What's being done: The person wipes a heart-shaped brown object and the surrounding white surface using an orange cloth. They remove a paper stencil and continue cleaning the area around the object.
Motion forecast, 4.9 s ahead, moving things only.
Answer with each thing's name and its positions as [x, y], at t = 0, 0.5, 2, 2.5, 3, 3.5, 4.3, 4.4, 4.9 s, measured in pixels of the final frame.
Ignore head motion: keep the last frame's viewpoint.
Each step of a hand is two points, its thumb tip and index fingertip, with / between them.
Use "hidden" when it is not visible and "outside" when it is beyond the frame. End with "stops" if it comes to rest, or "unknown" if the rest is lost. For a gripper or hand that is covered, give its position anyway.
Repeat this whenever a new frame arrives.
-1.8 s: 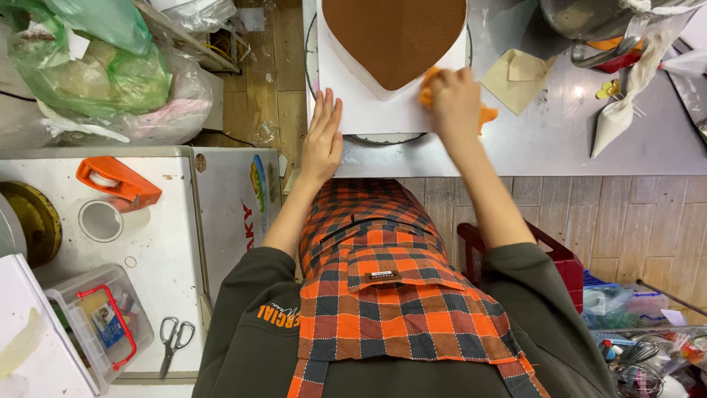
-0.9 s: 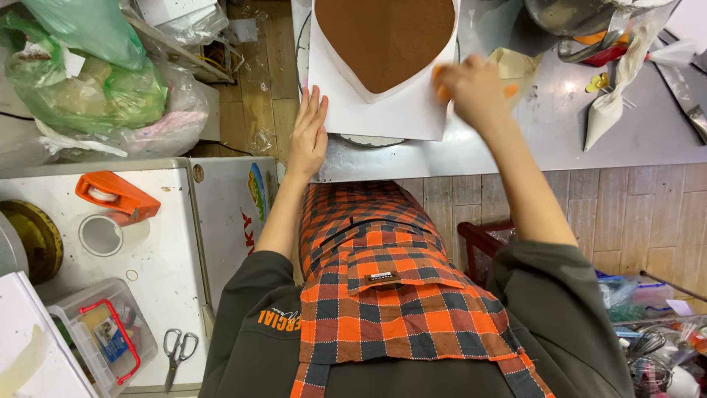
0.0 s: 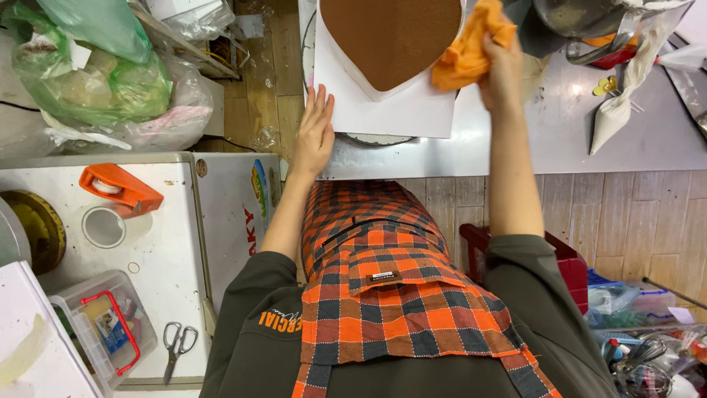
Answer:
orange cloth: [471, 51] [422, 125] [385, 160] [431, 143] [411, 136] [401, 120] [411, 147] [426, 133] [412, 148]
heart-shaped brown cake on white board: [389, 34] [373, 40] [368, 52] [378, 60] [388, 55] [391, 54] [391, 55] [392, 56] [396, 52]
left hand: [327, 125]/[332, 95] [383, 168]/[387, 142] [356, 165]/[350, 159] [371, 178]/[365, 173] [344, 160]/[338, 154] [356, 166]/[349, 164] [363, 167]/[356, 167] [344, 151]/[335, 146] [347, 165]/[339, 137]
right hand: [485, 39]/[492, 10] [441, 111]/[445, 83] [401, 162]/[382, 148] [440, 148]/[424, 131] [427, 140]/[410, 124] [415, 131]/[401, 113] [423, 155]/[404, 138] [433, 138]/[416, 121] [418, 150]/[404, 135]

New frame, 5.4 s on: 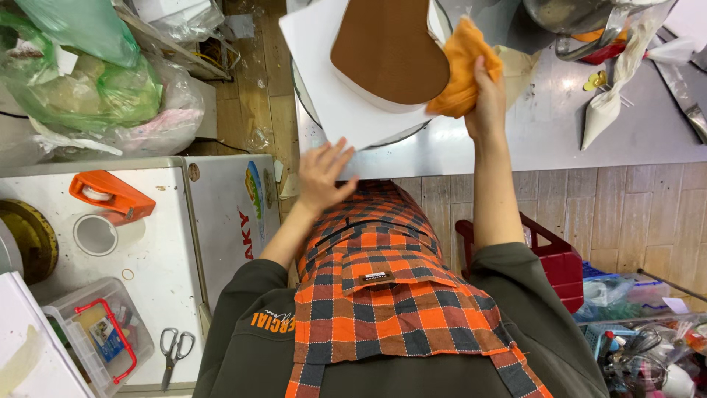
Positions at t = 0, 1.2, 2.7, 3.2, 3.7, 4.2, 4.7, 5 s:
orange cloth: [462, 72] [460, 45] [456, 96] [442, 88] [452, 106] [451, 79] [416, 115] [459, 136]
heart-shaped brown cake on white board: [390, 49] [361, 53] [389, 63] [389, 58] [391, 55] [388, 38] [371, 41] [365, 46]
left hand: [359, 176]/[353, 149] [345, 161]/[326, 122] [352, 169]/[346, 153] [344, 166]/[336, 143] [358, 169]/[338, 138] [389, 188]/[379, 154] [373, 179]/[362, 148] [375, 179]/[368, 152]
right hand: [486, 61]/[478, 47] [452, 42]/[459, 19] [453, 100]/[451, 77] [442, 94]/[433, 71] [457, 112]/[444, 90] [452, 79]/[449, 59] [422, 120]/[413, 98] [500, 123]/[478, 103]

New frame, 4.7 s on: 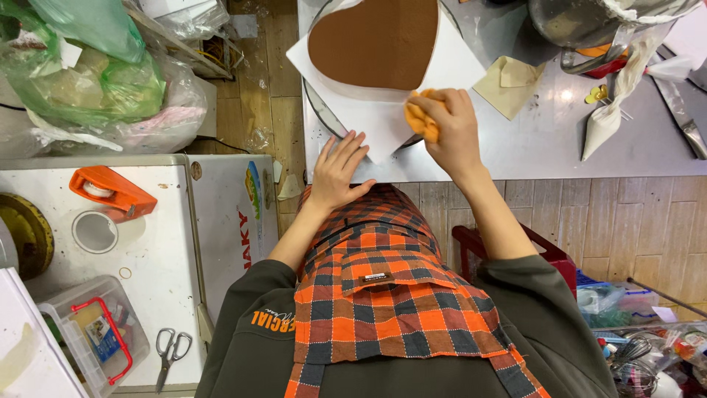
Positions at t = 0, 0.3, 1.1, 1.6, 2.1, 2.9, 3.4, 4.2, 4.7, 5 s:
orange cloth: [422, 117] [464, 140] [415, 182] [462, 181] [433, 89] [450, 33] [466, 80] [465, 48] [430, 95] [435, 83]
heart-shaped brown cake on white board: [379, 42] [373, 47] [383, 41] [383, 41] [365, 33] [379, 30] [382, 23] [380, 24] [376, 26] [359, 27]
left hand: [376, 180]/[365, 149] [378, 180]/[372, 153] [408, 191]/[409, 178] [360, 194]/[362, 182] [344, 143]/[320, 121] [328, 115]/[304, 93] [328, 102]/[301, 79] [326, 85]/[293, 61] [332, 97]/[295, 74] [370, 137]/[342, 120]
right hand: [427, 122]/[420, 100] [506, 129]/[484, 108] [423, 194]/[415, 166] [473, 172]/[475, 147] [436, 102]/[428, 90] [470, 40]/[449, 35] [487, 69]/[460, 71] [481, 48]/[454, 47] [451, 99]/[428, 91] [450, 88]/[426, 80]

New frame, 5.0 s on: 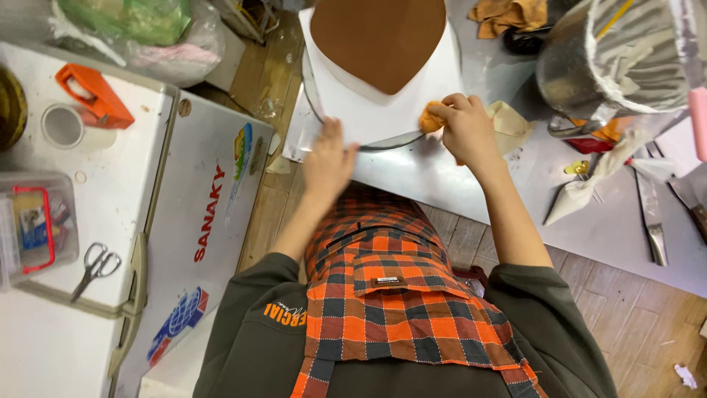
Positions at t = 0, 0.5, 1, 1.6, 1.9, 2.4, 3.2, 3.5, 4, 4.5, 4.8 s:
orange cloth: [433, 118] [443, 90] [393, 156] [457, 85] [442, 105] [446, 141] [438, 151] [452, 118] [457, 189] [484, 180] [484, 180]
heart-shaped brown cake on white board: [379, 39] [376, 59] [370, 60] [387, 58] [391, 54] [398, 53] [395, 49] [393, 41] [401, 42] [415, 52] [425, 57]
left hand: [357, 146]/[336, 120] [349, 149]/[336, 126] [380, 166]/[372, 150] [375, 170]/[364, 135] [391, 182]/[377, 171] [360, 153]/[353, 150] [392, 175]/[379, 167] [380, 176]/[369, 150] [350, 162]/[335, 122] [346, 136]/[348, 120] [394, 148]/[400, 135]
right hand: [445, 128]/[426, 112] [456, 93]/[437, 81] [412, 162]/[393, 144] [476, 82]/[455, 74] [458, 111]/[436, 95] [465, 139]/[429, 131] [463, 155]/[427, 144] [470, 126]/[442, 108] [472, 192]/[446, 175] [424, 192]/[431, 171] [417, 192]/[427, 169]

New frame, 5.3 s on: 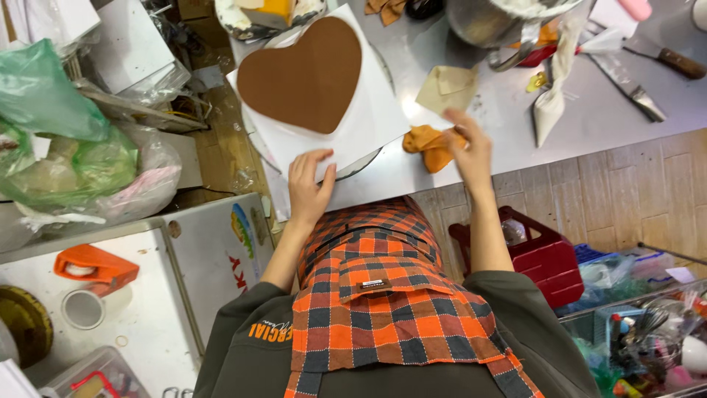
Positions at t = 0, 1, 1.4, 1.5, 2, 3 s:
heart-shaped brown cake on white board: [304, 77] [258, 88] [258, 88] [258, 88] [258, 85] [277, 102]
metal mixing bowl of white cream with spatula: [508, 15] [503, 7] [498, 24] [493, 31] [440, 53] [440, 53]
left hand: [334, 166]/[330, 153] [339, 174]/[339, 165] [257, 192]/[253, 183] [250, 188]/[243, 176] [246, 164]/[227, 138] [272, 199]/[259, 174]
right hand: [447, 132]/[450, 113] [495, 87]/[504, 86] [501, 81]/[519, 79] [497, 89]/[526, 89] [316, 167]/[318, 146] [314, 192]/[306, 175]

